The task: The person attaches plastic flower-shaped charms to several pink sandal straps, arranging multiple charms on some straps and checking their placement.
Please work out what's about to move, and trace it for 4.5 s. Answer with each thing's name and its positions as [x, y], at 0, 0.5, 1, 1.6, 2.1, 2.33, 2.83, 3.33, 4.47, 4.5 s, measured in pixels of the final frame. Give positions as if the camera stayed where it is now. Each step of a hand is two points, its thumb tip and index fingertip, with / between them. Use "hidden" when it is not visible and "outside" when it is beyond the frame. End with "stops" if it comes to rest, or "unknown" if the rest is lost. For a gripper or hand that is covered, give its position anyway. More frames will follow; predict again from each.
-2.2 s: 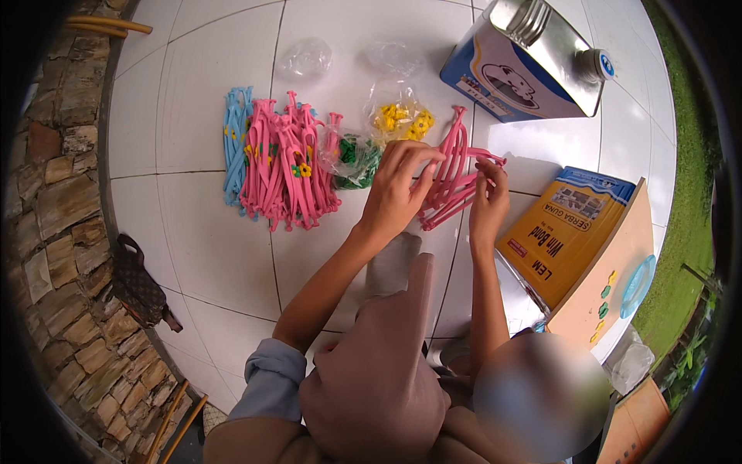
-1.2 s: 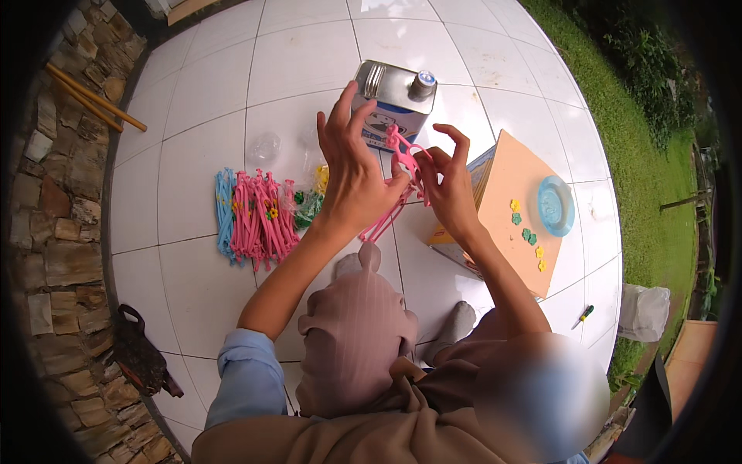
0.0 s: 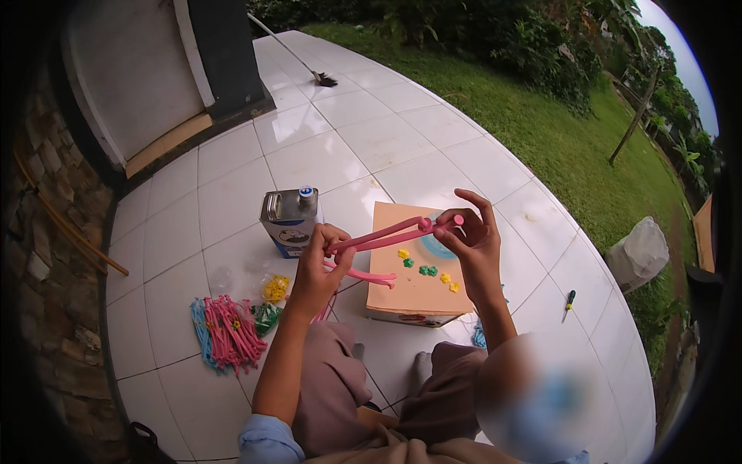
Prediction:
pink sandal strap: [380, 238] [356, 254] [346, 264] [371, 249] [384, 251] [384, 238] [384, 244] [388, 248] [396, 260] [396, 261]
pink sandal strap: [359, 274] [342, 290] [323, 305] [341, 292] [360, 302] [366, 307] stops
yellow flower charm: [445, 278] [445, 278] [445, 278] [445, 278] [445, 276] [427, 262] [400, 271] [420, 254] [412, 257] [412, 256]
left hand: [351, 249]/[334, 249] [335, 228]/[346, 252] [348, 267]/[324, 258] [355, 259]/[352, 255] [371, 260]/[380, 263] [390, 258]/[386, 268] [397, 267]/[391, 266] [386, 259]/[391, 250] [387, 267]/[393, 266] [388, 266]/[394, 263]
right hand: [433, 233]/[452, 193] [448, 225]/[472, 193] [446, 232]/[470, 195] [459, 273]/[457, 263] [449, 287]/[451, 263] [429, 270]/[436, 237] [407, 283]/[409, 262] [428, 255]/[452, 230] [417, 257]/[435, 236] [416, 257]/[435, 235]

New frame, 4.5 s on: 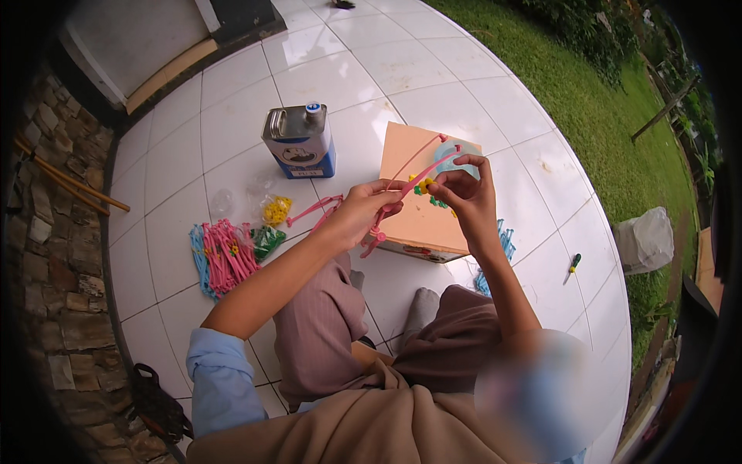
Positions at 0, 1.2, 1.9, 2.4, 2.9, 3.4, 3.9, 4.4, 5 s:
pink sandal strap: [408, 187] [388, 188] [381, 185] [356, 168] [329, 224] [350, 227] [371, 243] [358, 242] [367, 247]
pink sandal strap: [374, 238] hidden hidden [393, 200] [407, 180] [355, 181] [367, 203] [368, 192] [374, 189]
yellow flower charm: [428, 183] [420, 176] [406, 176] [337, 174] [341, 209] [344, 237] [370, 248] hidden hidden
green flower charm: [443, 204] [443, 204] hidden hidden hidden hidden [434, 200] [412, 189] [403, 190]
left hand: [399, 192]/[405, 190] [417, 186]/[385, 201] [406, 176]/[373, 197] [339, 164]/[328, 157] [369, 184]/[376, 178] [350, 158]/[361, 173] [379, 176]/[385, 193] [397, 182]/[394, 192] [397, 185]/[398, 195]
right hand: [432, 185]/[455, 164] [434, 173]/[463, 159] [424, 162]/[459, 134] [384, 183]/[396, 151] [413, 204]/[420, 167] [429, 219]/[426, 194] [436, 205]/[435, 195] [414, 200]/[425, 173] [410, 202]/[409, 188]

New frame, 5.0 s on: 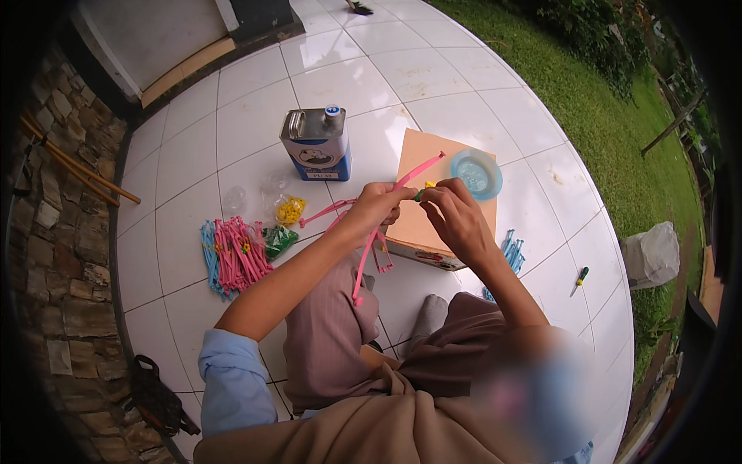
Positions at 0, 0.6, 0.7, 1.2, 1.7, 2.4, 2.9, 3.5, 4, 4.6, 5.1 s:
pink sandal strap: [383, 249] hidden hidden hidden hidden [370, 221] [300, 188] [312, 187] [362, 217] [382, 232] [386, 233]
pink sandal strap: [392, 193] [431, 173] [432, 173] [432, 172] [435, 165] [400, 164] [307, 170] [325, 164] [385, 177] [398, 183] [399, 185]
yellow flower charm: hidden hidden hidden hidden hidden hidden hidden [308, 178] [358, 214] [380, 232] [382, 234]
green flower charm: [420, 195] [433, 172] [432, 171] [432, 169] [423, 166] [411, 162] [375, 168] [333, 176] [390, 182] [403, 180] [405, 185]
left hand: [415, 189]/[414, 200] [421, 179]/[433, 186] [422, 180]/[433, 186] [426, 180]/[432, 186] [428, 178]/[425, 184] [390, 170]/[389, 165] [299, 144]/[293, 139] [308, 134]/[303, 135] [380, 178]/[373, 168] [391, 184]/[391, 173] [395, 185]/[388, 175]
right hand: [427, 207]/[427, 193] [447, 168]/[472, 158] [446, 168]/[472, 159] [443, 166]/[473, 160] [434, 165]/[470, 145] [455, 152]/[478, 137] [318, 182]/[323, 155] [334, 184]/[348, 145] [389, 187]/[406, 150] [406, 181]/[413, 155] [404, 190]/[404, 148]

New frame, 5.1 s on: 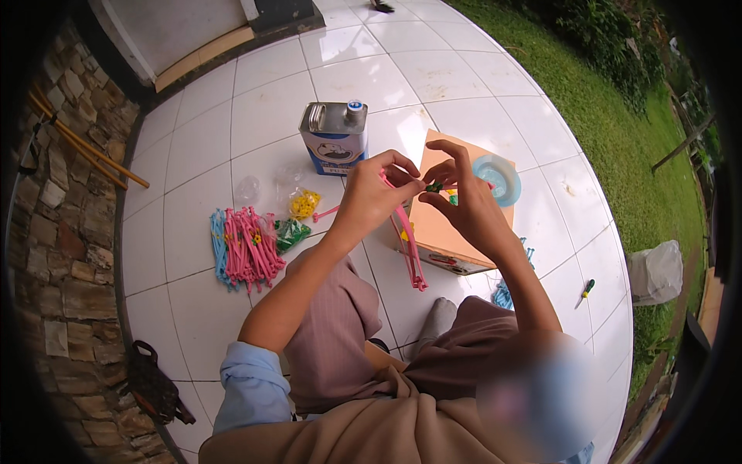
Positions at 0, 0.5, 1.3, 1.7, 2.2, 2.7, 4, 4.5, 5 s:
pink sandal strap: [408, 234] [412, 238] [446, 224] [450, 227] [449, 223] [443, 221] [404, 236] [429, 236] [446, 232]
pink sandal strap: [425, 187] [429, 188] [446, 167] [452, 167] [449, 164] [442, 164] [421, 188] [447, 189] [455, 182]
yellow flower charm: [405, 234] [411, 235] [449, 223] [451, 227] [451, 222] [444, 219] [404, 234] [430, 235] [447, 231]
green flower charm: [434, 187] [443, 174] [457, 155] [455, 155] [453, 154] [450, 154] [448, 217] stops
left hand: [421, 186]/[413, 176] [425, 187]/[409, 176] [436, 168]/[408, 179] [444, 168]/[411, 181] [443, 166]/[412, 180] [435, 164]/[407, 174] [412, 185]/[389, 186] [445, 190]/[444, 190] [453, 182]/[452, 183]
right hand: [430, 192]/[433, 149] [436, 190]/[438, 157] [449, 156]/[496, 126] [458, 153]/[524, 115] [462, 147]/[510, 113] [448, 167]/[472, 126] [460, 190]/[465, 172] [502, 183]/[506, 170] [485, 204]/[494, 189]

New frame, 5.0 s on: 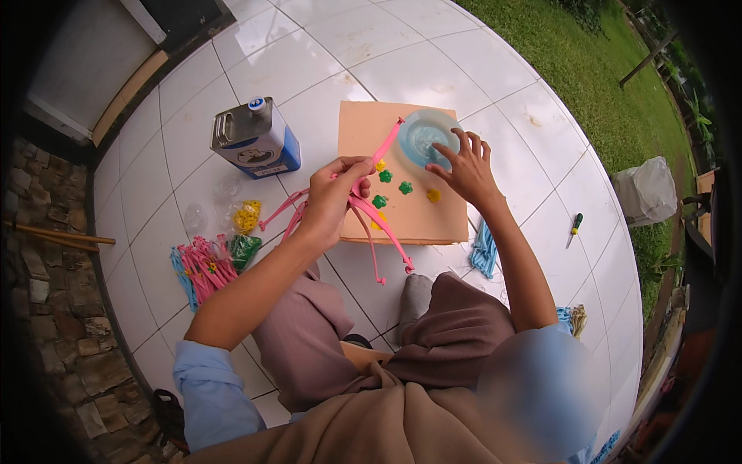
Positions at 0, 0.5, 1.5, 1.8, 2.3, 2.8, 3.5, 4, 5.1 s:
pink sandal strap: [376, 223] [372, 220] [376, 218] [375, 219] [372, 218] [372, 219] [282, 205] [306, 194] [305, 202]
pink sandal strap: [373, 161] [368, 154] [371, 149] [371, 151] [367, 153] [369, 152] [271, 171] [296, 143] [307, 186]
yellow flower charm: [377, 222] [373, 220] [378, 218] [377, 218] [374, 218] [374, 218] [283, 204] [307, 192] [307, 199]
left hand: [369, 163]/[371, 162] [362, 158]/[367, 158] [361, 157]/[369, 152] [362, 157]/[370, 152] [359, 157]/[365, 152] [360, 157]/[365, 153] [270, 166]/[266, 160] [296, 133]/[296, 129] [302, 186]/[300, 174]
right hand: [429, 168]/[438, 147] [431, 152]/[412, 135] [412, 168]/[386, 153] [415, 164]/[386, 146] [413, 160]/[386, 146] [411, 159]/[383, 147] [396, 198]/[387, 183] [453, 154]/[445, 144] [293, 208]/[323, 186]

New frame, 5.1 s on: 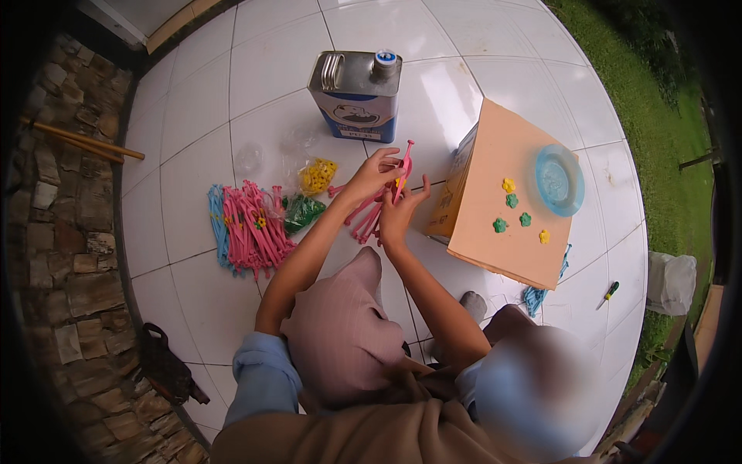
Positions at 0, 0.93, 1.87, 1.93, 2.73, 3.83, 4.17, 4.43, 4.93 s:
pink sandal strap: [399, 186] [415, 182] stops
pink sandal strap: [405, 168] hidden hidden hidden hidden hidden hidden [407, 200] [407, 200]
left hand: [402, 167]/[398, 151] [540, 165]/[539, 151] [523, 176]/[530, 162] [523, 176]/[530, 162] [489, 224]/[495, 210] [484, 223]/[492, 213] [488, 220]/[494, 209] [398, 117]/[396, 134] [372, 207]/[376, 198]
right hand: [382, 188]/[421, 174] [582, 184]/[575, 161] [565, 203]/[557, 188] [565, 203]/[558, 189] [521, 231]/[510, 224] [521, 232]/[507, 225] [553, 206]/[556, 185] [462, 128]/[465, 96] [390, 204]/[405, 191]

